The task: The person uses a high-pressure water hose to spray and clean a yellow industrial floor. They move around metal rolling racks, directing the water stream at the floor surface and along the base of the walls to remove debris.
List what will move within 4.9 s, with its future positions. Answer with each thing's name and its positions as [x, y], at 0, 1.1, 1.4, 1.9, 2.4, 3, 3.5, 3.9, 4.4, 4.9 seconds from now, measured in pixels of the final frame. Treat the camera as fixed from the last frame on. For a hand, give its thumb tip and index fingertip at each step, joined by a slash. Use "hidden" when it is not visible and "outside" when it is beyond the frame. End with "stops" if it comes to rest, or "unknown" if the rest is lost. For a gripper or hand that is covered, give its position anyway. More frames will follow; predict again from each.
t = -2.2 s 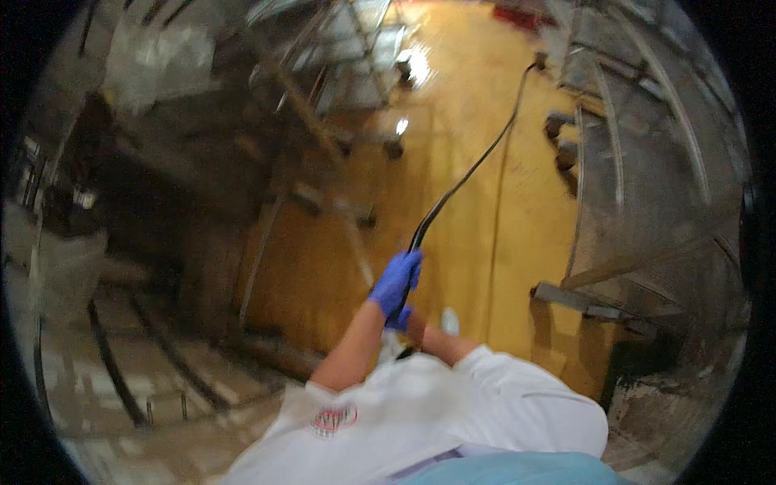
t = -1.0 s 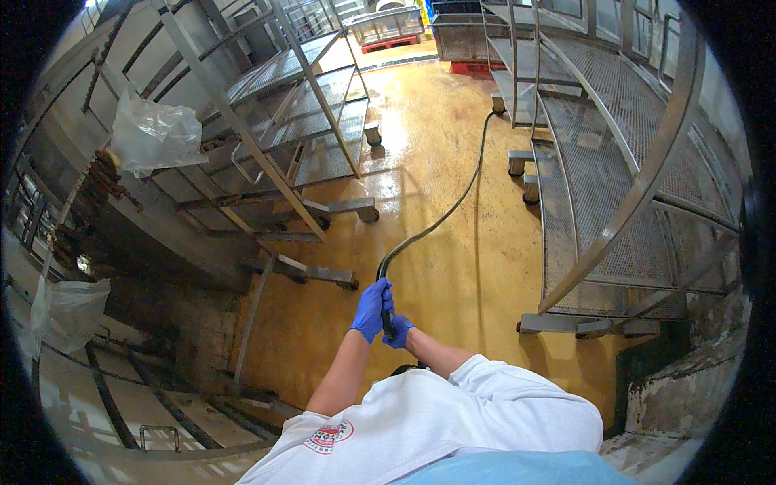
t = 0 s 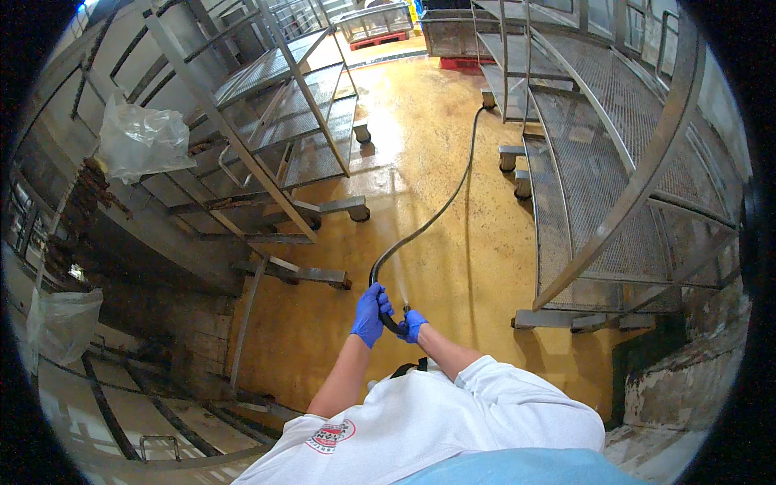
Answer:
black water hose: [393, 250] [393, 255] [396, 254] [397, 261] [403, 268] [410, 272] [410, 272] [412, 271] [393, 284] [384, 274]
left hand: [377, 284]/[382, 291] [377, 289]/[382, 295] [377, 286]/[381, 293] [375, 289]/[376, 300] [385, 291]/[386, 300] [392, 298]/[394, 307] [392, 299]/[394, 308] [394, 299]/[396, 307] [391, 301]/[395, 311] [375, 299]/[380, 308]
right hand: [404, 312]/[403, 315] [409, 316]/[409, 316] [419, 306]/[418, 303] [441, 245]/[451, 224] [449, 249]/[456, 230] [456, 272]/[455, 261] [456, 273]/[455, 260] [457, 274]/[455, 264] [436, 314]/[433, 315] [427, 295]/[422, 293]

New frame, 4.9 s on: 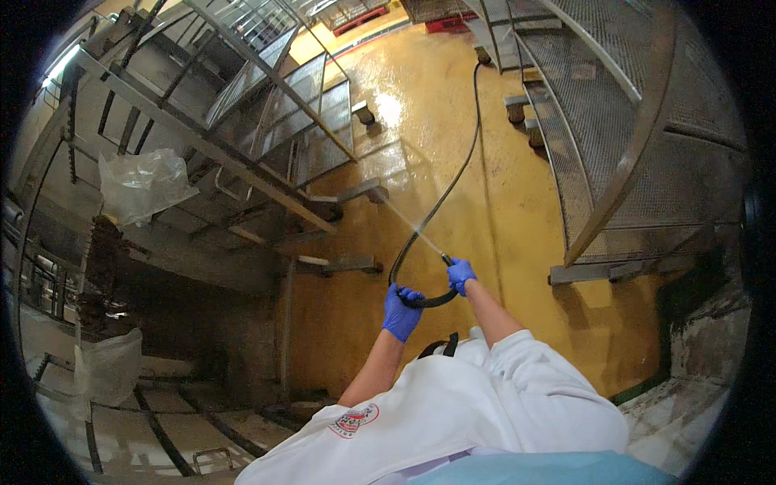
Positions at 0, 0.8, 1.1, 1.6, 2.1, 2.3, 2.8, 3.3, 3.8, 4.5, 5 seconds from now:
black water hose: [401, 255] [415, 260] [411, 268] [412, 279] [413, 272] [412, 270] [413, 267] [427, 262] [423, 264] [414, 272] [419, 273]
left hand: [395, 283]/[400, 291] [401, 290]/[403, 300] [403, 294]/[404, 305] [404, 298]/[402, 308] [405, 297]/[408, 306] [401, 297]/[405, 306] [403, 293]/[405, 302] [412, 292]/[414, 301] stops
right hand: [451, 268]/[445, 267] [457, 264]/[451, 260] [456, 263]/[449, 255] [451, 260]/[446, 249] [465, 277]/[462, 277] [460, 273]/[458, 268] [464, 264]/[462, 255] [472, 279]/[472, 281] [477, 271]/[476, 266] [473, 267]/[474, 253] [471, 279]/[471, 279]

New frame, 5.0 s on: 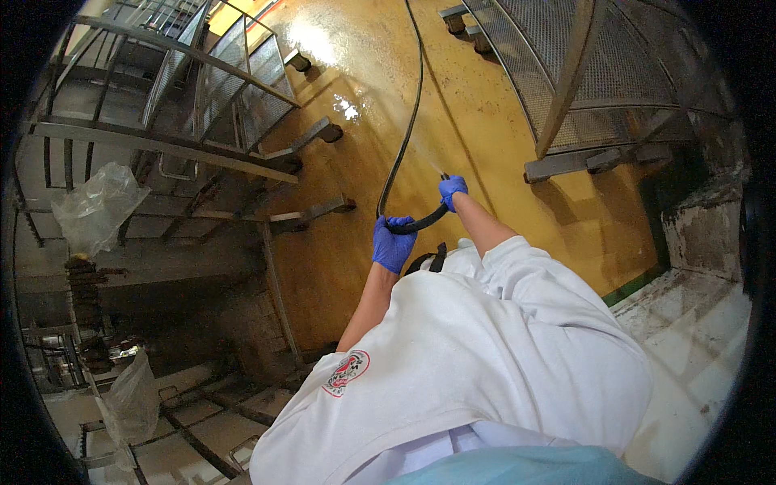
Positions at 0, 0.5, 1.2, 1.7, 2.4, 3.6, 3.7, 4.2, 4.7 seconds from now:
black water hose: [387, 190] [388, 188] [391, 184] [390, 156] [349, 156] [318, 172] [319, 176] [324, 185] [338, 178]
left hand: [383, 216]/[387, 225] [386, 215]/[392, 220] [387, 206]/[392, 215] [386, 167]/[400, 172] [349, 172]/[353, 188] [318, 190]/[316, 205] [320, 195]/[318, 209] [322, 199]/[322, 212] [334, 193]/[334, 206]
right hand: [443, 185]/[443, 185] [451, 182]/[450, 180] [457, 173]/[453, 169] [499, 189]/[496, 186] [479, 190]/[482, 179] [427, 186]/[431, 173] [424, 185]/[425, 175] [427, 193]/[426, 188] [454, 223]/[455, 220]

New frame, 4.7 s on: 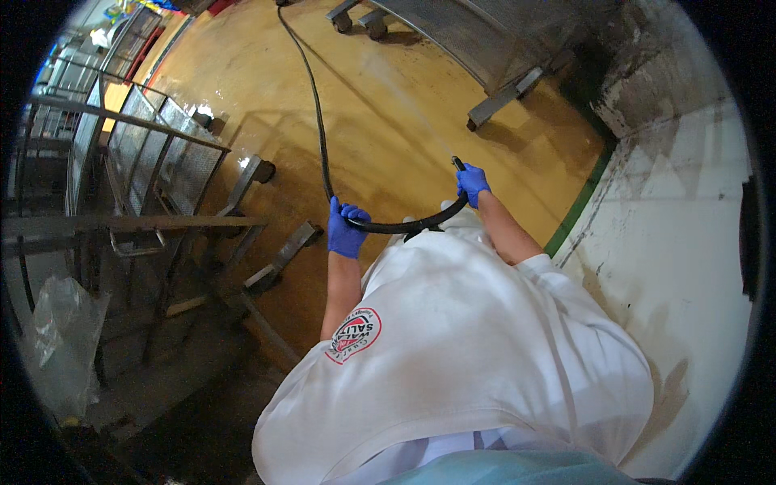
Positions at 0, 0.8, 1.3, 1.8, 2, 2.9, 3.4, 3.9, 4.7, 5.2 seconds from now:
black water hose: [327, 182] [371, 150] [432, 122] [435, 128] [442, 131] [432, 117] [443, 122] stops
left hand: [333, 198]/[341, 210] [386, 165]/[392, 179] [547, 116]/[556, 122] [723, 266]/[709, 267] [725, 257]/[708, 266] [707, 252]/[706, 243] [711, 247]/[714, 237] [703, 241]/[709, 227] [704, 232]/[702, 234] [693, 242]/[698, 242]
right hand: [457, 174]/[456, 171] [504, 186]/[505, 189] [542, 181]/[542, 176] [540, 169]/[544, 161] [539, 167]/[542, 160] [550, 159]/[554, 151] stops

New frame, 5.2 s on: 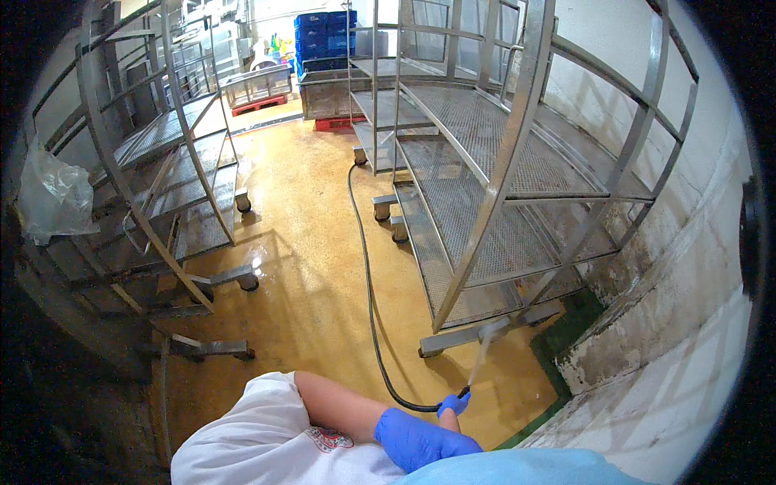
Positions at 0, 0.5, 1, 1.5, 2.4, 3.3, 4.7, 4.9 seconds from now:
black water hose: [373, 333] [374, 335] [376, 348] [389, 358] [400, 362] [393, 349] [393, 353] [411, 356]
right hand: [452, 398]/[466, 392] [455, 399]/[468, 393] [445, 398]/[458, 391] [445, 401]/[458, 397] [458, 394]/[465, 386] [435, 376]/[442, 367] [456, 387]/[465, 380] [469, 383]/[477, 378]

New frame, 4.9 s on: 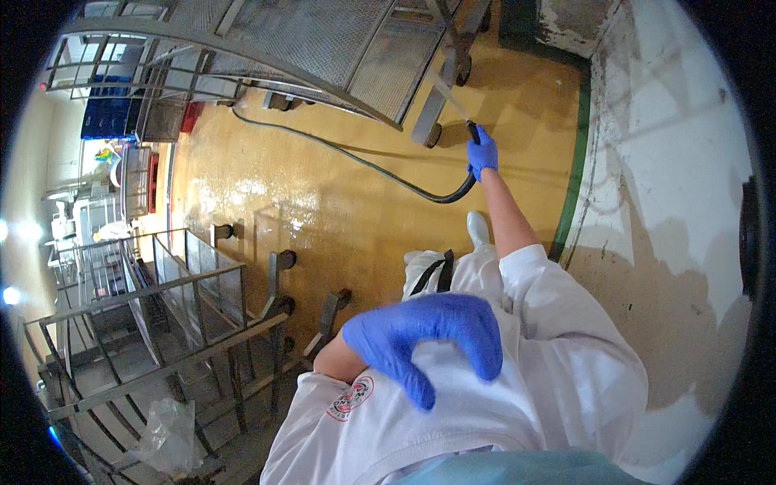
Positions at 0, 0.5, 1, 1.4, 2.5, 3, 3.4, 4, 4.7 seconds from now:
black water hose: [395, 178] [411, 174] [409, 170] [426, 186] [441, 143] [460, 117] [459, 129] [463, 125] [474, 108]
left hand: [415, 423]/[476, 390] outside/[489, 470] [412, 187]/[427, 188] [397, 169]/[420, 170] [361, 141]/[370, 154] [369, 120]/[378, 131] [383, 119]/[394, 128] [389, 116]/[395, 126] [393, 113]/[396, 122]
right hand: [468, 144]/[470, 130] [499, 139]/[503, 125] [502, 132]/[507, 119] [525, 154]/[531, 143] [510, 52]/[512, 38] [522, 56]/[523, 48] [522, 88]/[519, 85] [518, 79]/[515, 74] [535, 61]/[538, 55]

